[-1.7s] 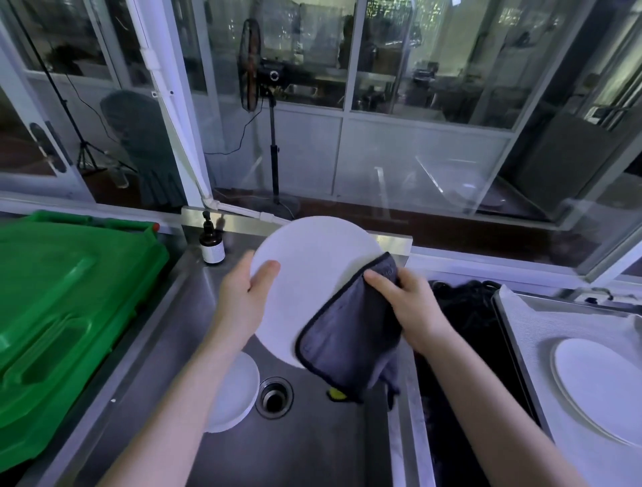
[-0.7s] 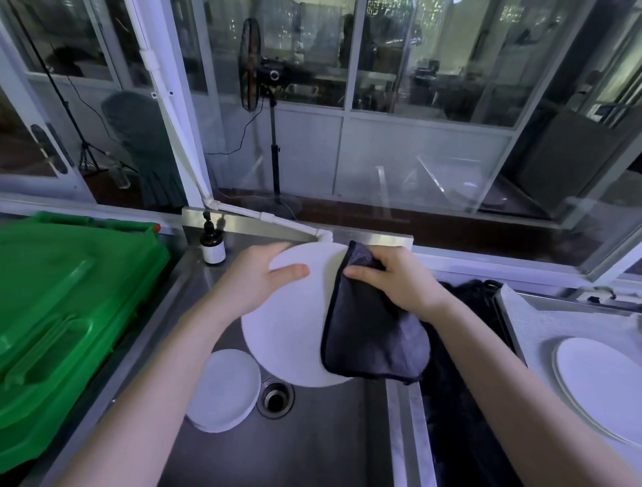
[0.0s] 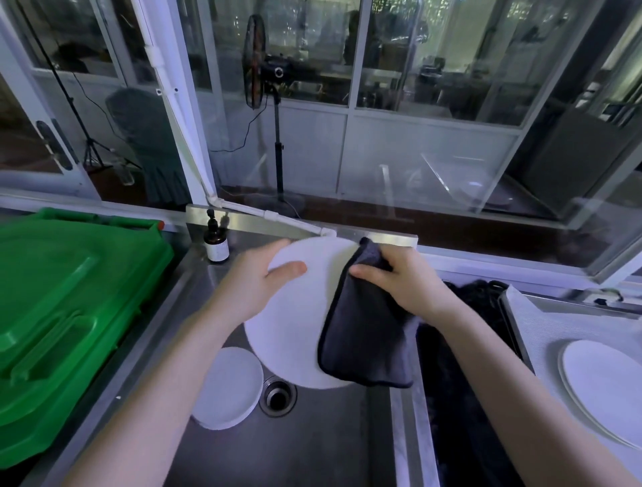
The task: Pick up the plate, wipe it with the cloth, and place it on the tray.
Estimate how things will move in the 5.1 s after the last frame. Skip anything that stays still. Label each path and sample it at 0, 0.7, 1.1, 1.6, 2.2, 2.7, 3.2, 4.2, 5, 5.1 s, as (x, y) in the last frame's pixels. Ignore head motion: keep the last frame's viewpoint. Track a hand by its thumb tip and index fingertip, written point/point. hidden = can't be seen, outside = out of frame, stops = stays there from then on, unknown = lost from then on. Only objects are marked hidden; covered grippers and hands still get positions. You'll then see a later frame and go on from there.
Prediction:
white round plate: (309, 313) (290, 288) (304, 285) (285, 282) (274, 295) (285, 297) (285, 282) (300, 264) (311, 289) (312, 289)
gray and yellow cloth: (366, 321) (347, 330) (303, 353) (312, 345) (314, 334) (331, 315) (348, 299) (307, 335) (304, 360) (302, 364)
left hand: (306, 260)/(299, 265) (306, 280)/(307, 292) (288, 290)/(290, 267) (288, 285)/(288, 254) (285, 285)/(285, 253) (264, 272)/(263, 243) (240, 262)/(243, 237) (247, 268)/(298, 282) (274, 285)/(295, 301) (272, 285)/(300, 290)
right hand: (350, 269)/(359, 274) (330, 330)/(326, 332) (319, 316)/(310, 295) (308, 286)/(306, 252) (302, 278)/(294, 245) (316, 261)/(311, 228) (353, 273)/(353, 238) (281, 348)/(265, 311) (300, 294)/(292, 264) (289, 322)/(276, 290)

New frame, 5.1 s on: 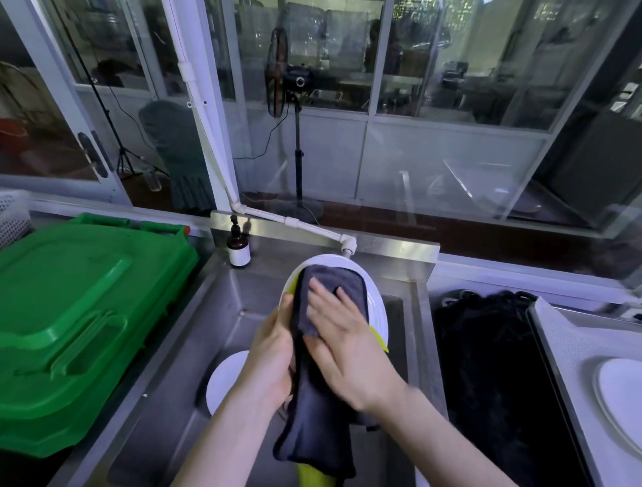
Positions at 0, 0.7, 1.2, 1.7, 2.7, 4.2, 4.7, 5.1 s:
white round plate: (334, 296) (302, 290) (305, 293) (299, 291) (294, 292) (599, 385) outside outside
gray and yellow cloth: (323, 372) (343, 374) (350, 360) (324, 357) (351, 394) outside outside outside
left hand: (295, 292)/(321, 298) (249, 271)/(271, 267) (264, 270)/(282, 272) (258, 271)/(274, 275) (248, 264)/(263, 265) (522, 368)/(522, 350) (629, 402)/(615, 377) (612, 410)/(606, 391)
right hand: (311, 329)/(298, 297) (352, 347)/(343, 308) (335, 331)/(329, 301) (326, 349)/(319, 321) (343, 350)/(339, 305) outside outside outside

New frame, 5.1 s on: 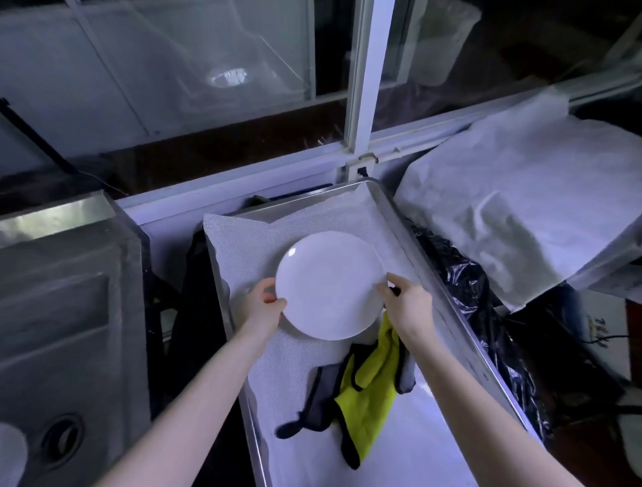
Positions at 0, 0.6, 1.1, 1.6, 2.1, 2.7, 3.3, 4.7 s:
white round plate: (331, 285) (329, 284) (324, 265) stops
gray and yellow cloth: (363, 387) (365, 385) (329, 372) (8, 443) outside outside outside outside
white round plate: (8, 457) (8, 457) (8, 457) (8, 457) (8, 457) (8, 457) (1, 470) outside
left hand: (281, 303)/(281, 284) (276, 293)/(280, 284) (305, 313)/(305, 293) outside outside outside outside outside
right hand: (385, 286)/(380, 295) (378, 283)/(375, 285) (314, 282)/(311, 269) outside outside outside outside outside

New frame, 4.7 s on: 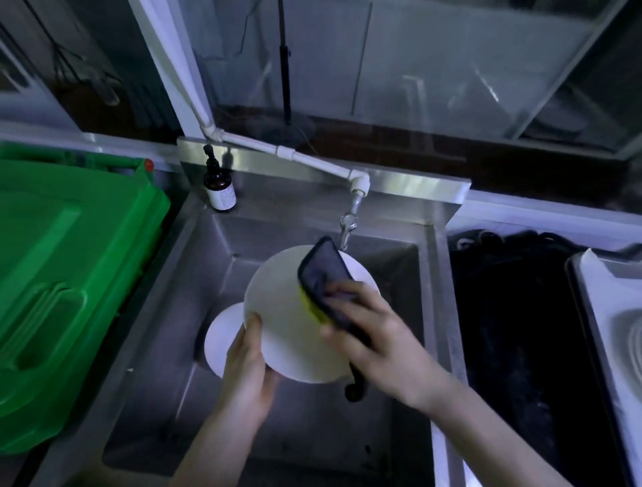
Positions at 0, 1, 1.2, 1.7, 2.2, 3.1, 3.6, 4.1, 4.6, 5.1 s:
gray and yellow cloth: (329, 291) (367, 320) (355, 340) (354, 342) (384, 305) (348, 283) (311, 311) (328, 314) (353, 286) (392, 339)
white round plate: (306, 314) (339, 251) (330, 230) (342, 238) (316, 235) (328, 226) (322, 217) (291, 220) (306, 227) (316, 296)
left hand: (255, 308)/(275, 301) (261, 255)/(310, 258) (239, 236)/(295, 234) (249, 237)/(301, 237) (238, 225)/(274, 229) (247, 214)/(288, 222) (233, 215)/(283, 224) (204, 213)/(238, 212) (229, 227)/(272, 225) (286, 248)/(308, 273)
right hand: (323, 328)/(311, 308) (316, 367)/(281, 310) (289, 326)/(260, 280) (279, 327)/(258, 259) (364, 226)/(365, 168) (325, 220)/(312, 162) (287, 323)/(257, 272) (352, 233)/(361, 185) (319, 296)/(311, 242) (351, 215)/(350, 204)

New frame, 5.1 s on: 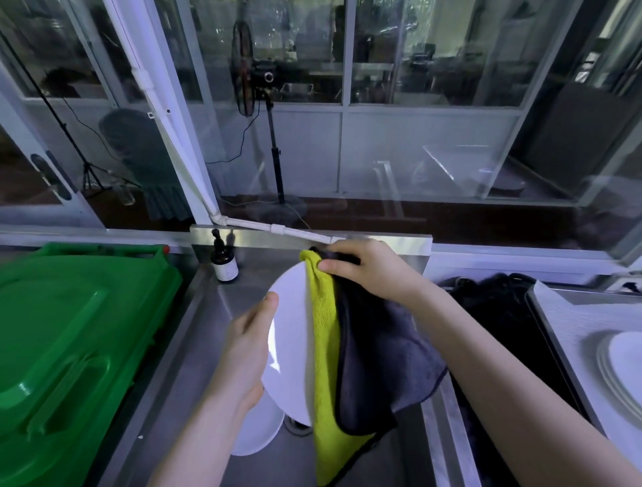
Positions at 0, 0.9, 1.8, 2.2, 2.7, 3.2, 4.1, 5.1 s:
gray and yellow cloth: (361, 356) (365, 322) (350, 346) (377, 325) (341, 363) (372, 335) (364, 344) (350, 352)
white round plate: (306, 339) (310, 316) (316, 281) (313, 312) (306, 290) (315, 313) (311, 303) (313, 302)
left hand: (275, 293)/(292, 308) (252, 273)/(268, 288) (268, 270)/(268, 264) (270, 281)/(278, 271) (257, 263)/(264, 255) (276, 267)/(280, 260) (266, 273)/(274, 269) (274, 288)/(274, 283)
right hand: (319, 264)/(319, 257) (336, 275)/(335, 263) (355, 276)/(354, 272) (347, 278)/(348, 272) (348, 299)/(342, 292) (353, 274)/(354, 275) (356, 293)/(351, 287) (358, 288)/(354, 286)

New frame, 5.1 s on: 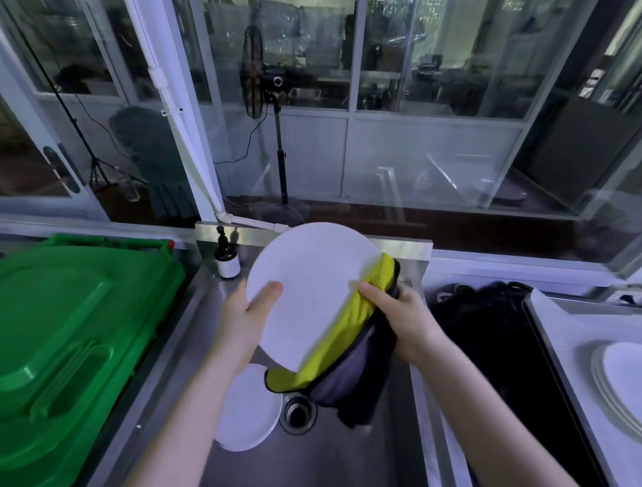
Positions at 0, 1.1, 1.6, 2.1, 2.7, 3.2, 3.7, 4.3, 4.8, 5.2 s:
gray and yellow cloth: (349, 346) (383, 354) (376, 343) (334, 334) (316, 360) (313, 359) (306, 348) (330, 325) (331, 334) (315, 339)
white round plate: (315, 297) (310, 325) (313, 322) (298, 303) (293, 308) (284, 311) (282, 310) (293, 300) (282, 279) (299, 276)
left hand: (278, 282)/(277, 277) (290, 268)/(287, 259) (290, 282)/(288, 281) (276, 275)/(287, 292) (280, 298)/(285, 293) (270, 294)/(285, 280) (266, 286)/(282, 269) (258, 272)/(275, 264) (220, 266)/(246, 252) (249, 261)/(294, 268)
right hand: (359, 285)/(355, 284) (341, 286)/(343, 285) (346, 287)/(349, 287) (343, 316)/(343, 310) (345, 293)/(339, 297) (304, 272)/(308, 247) (288, 292)/(291, 253) (307, 270)/(317, 228) (334, 301)/(346, 259) (285, 351)/(287, 302)

